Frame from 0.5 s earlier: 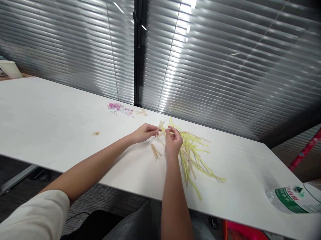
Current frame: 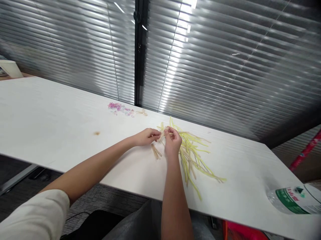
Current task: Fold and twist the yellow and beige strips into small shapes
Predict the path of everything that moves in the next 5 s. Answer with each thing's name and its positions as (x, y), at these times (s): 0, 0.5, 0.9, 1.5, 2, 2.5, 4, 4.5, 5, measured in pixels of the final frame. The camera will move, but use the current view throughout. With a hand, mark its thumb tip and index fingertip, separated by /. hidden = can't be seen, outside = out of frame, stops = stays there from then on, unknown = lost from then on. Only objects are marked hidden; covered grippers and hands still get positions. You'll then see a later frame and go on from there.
left hand: (162, 138)/(158, 143) (162, 137)/(165, 140) (164, 136)/(160, 142) (162, 136)/(160, 142) (162, 134)/(165, 131) (161, 135)/(159, 140) (164, 139)/(157, 146) (161, 149)/(162, 145) (159, 154)/(159, 156)
right hand: (166, 130)/(167, 127) (166, 128)/(162, 131) (166, 128)/(163, 130) (164, 129)/(161, 131) (169, 128)/(166, 127) (170, 128)/(167, 128) (167, 129)/(169, 136) (171, 129)/(171, 136) (176, 128)/(176, 135)

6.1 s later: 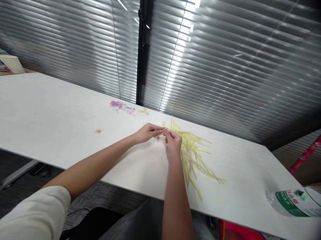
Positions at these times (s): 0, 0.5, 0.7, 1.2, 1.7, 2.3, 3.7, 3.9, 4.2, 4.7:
beige strip folded into a small bundle: (165, 132) (162, 133) (162, 133) (164, 134) (162, 135) hidden (26, 94) stops
V-shaped folded beige strip: (159, 133) (158, 135) (159, 136) (160, 137) hidden hidden outside outside outside hidden
left hand: (164, 132)/(169, 131) (161, 133)/(165, 126) (160, 133)/(165, 125) (162, 135)/(165, 133) (156, 135)/(162, 135) (159, 138)/(161, 138) unknown
right hand: (166, 130)/(163, 132) (164, 130)/(163, 134) (164, 130)/(163, 135) (166, 130)/(166, 134) (165, 132)/(165, 140) (165, 133)/(163, 139) (163, 130)/(163, 126) (163, 131)/(162, 128) (167, 132)/(167, 128) (170, 134)/(172, 131)

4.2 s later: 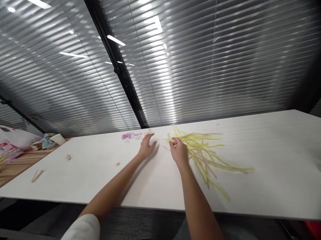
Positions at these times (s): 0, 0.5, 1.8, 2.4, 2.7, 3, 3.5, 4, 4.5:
beige pipe-cleaner strip: hidden (172, 142) (167, 139) (168, 141) (170, 141) (170, 142) (169, 141) (166, 141) (165, 142)
left hand: (154, 142)/(153, 135) (167, 145)/(170, 142) (163, 140)/(165, 139) (162, 138)/(162, 138) (164, 140)/(165, 141) (160, 137)/(164, 140) stops

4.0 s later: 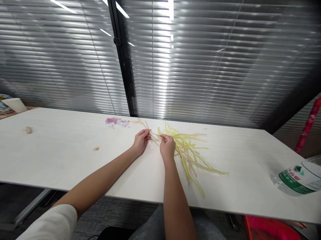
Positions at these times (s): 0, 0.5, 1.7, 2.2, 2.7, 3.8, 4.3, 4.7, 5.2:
beige pipe-cleaner strip: (155, 135) (154, 135) (148, 132) (147, 133) (147, 134) (147, 134) (147, 134) (149, 133) (157, 134)
right hand: (164, 139)/(159, 135) (165, 140)/(160, 137) (152, 141)/(154, 139) (150, 144)/(152, 141) (151, 144)/(152, 142) (151, 143)/(152, 142) (152, 143)/(152, 143) (157, 138)/(157, 136) (161, 133)/(163, 132)

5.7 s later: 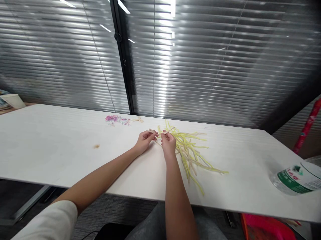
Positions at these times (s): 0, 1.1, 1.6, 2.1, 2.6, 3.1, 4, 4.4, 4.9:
beige pipe-cleaner strip: (161, 133) (155, 131) (154, 132) (153, 132) (152, 132) (151, 132) (149, 140) (150, 140) (149, 143)
beige pipe-cleaner strip: hidden hidden hidden hidden hidden hidden hidden (184, 133) (176, 136)
left hand: (156, 134)/(157, 136) (157, 135)/(157, 137) (155, 135)/(155, 137) (154, 133)/(153, 133) (154, 132)/(153, 133) (153, 130)/(152, 131) (151, 131)/(152, 130) (151, 131)/(153, 130) (155, 133)/(155, 132)
right hand: (162, 133)/(162, 130) (160, 138)/(156, 129) (159, 138)/(153, 132) (157, 135)/(155, 131) (155, 137)/(152, 136) (156, 135)/(160, 129) (173, 130)/(180, 127) (176, 130)/(182, 128) (176, 132)/(178, 131)

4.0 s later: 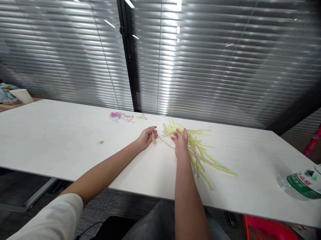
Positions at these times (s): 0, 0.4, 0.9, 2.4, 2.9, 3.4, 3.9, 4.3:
beige pipe-cleaner strip: (153, 137) (153, 137) (153, 140) (152, 140) (152, 141) (152, 142) stops
beige pipe-cleaner strip: hidden (188, 131) (180, 134) (158, 136) (158, 129) (160, 131) (165, 127) (164, 127)
left hand: (155, 128)/(156, 127) (155, 128)/(156, 127) (159, 131)/(159, 130) (155, 126)/(153, 127) (157, 128)/(153, 130) (159, 129)/(156, 132) (161, 133)/(159, 136) (162, 137)/(160, 138)
right hand: (177, 128)/(184, 125) (180, 128)/(186, 126) (180, 131)/(182, 130) (159, 141)/(152, 138) (163, 132)/(159, 129) (163, 131)/(160, 130) (163, 130)/(163, 128) (161, 132)/(160, 133)

